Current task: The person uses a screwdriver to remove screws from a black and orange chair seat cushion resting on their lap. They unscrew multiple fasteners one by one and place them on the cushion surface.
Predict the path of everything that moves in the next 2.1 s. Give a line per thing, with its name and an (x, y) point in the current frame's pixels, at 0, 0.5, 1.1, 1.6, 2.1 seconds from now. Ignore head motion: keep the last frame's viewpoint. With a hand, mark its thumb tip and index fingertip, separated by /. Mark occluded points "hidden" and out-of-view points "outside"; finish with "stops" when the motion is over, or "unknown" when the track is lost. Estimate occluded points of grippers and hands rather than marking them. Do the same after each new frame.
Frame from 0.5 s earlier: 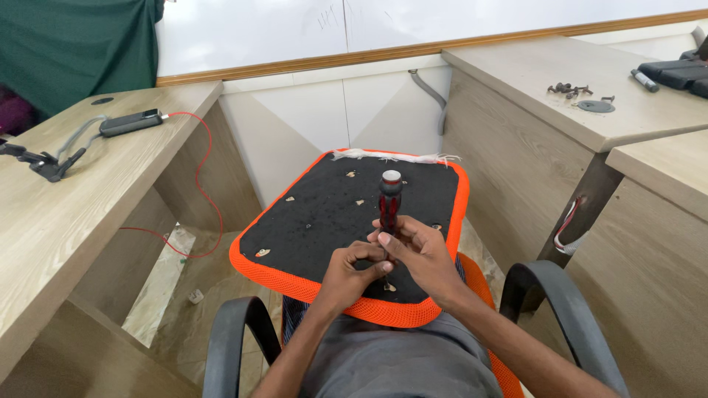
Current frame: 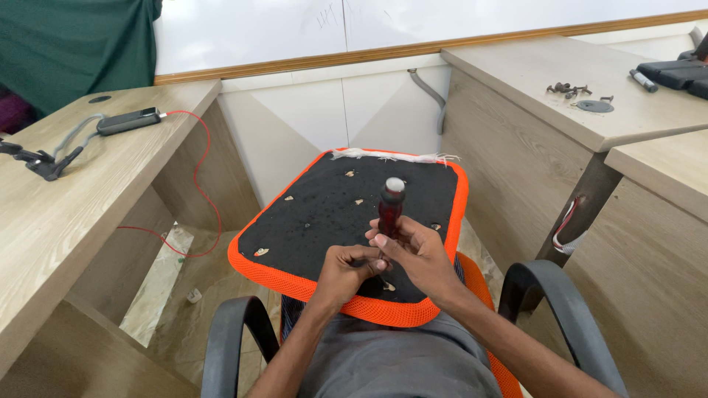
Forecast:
red and black screwdriver: (388, 218) (413, 223) (432, 215) (443, 231) (424, 255)
left hand: (383, 264)/(389, 258) (394, 280)/(391, 253) (397, 280)/(386, 254) (398, 272)/(389, 257) (388, 266)/(387, 262)
right hand: (381, 238)/(374, 226) (393, 228)/(382, 225) (414, 215)/(403, 213) (419, 219)/(414, 216) (400, 246)/(406, 232)

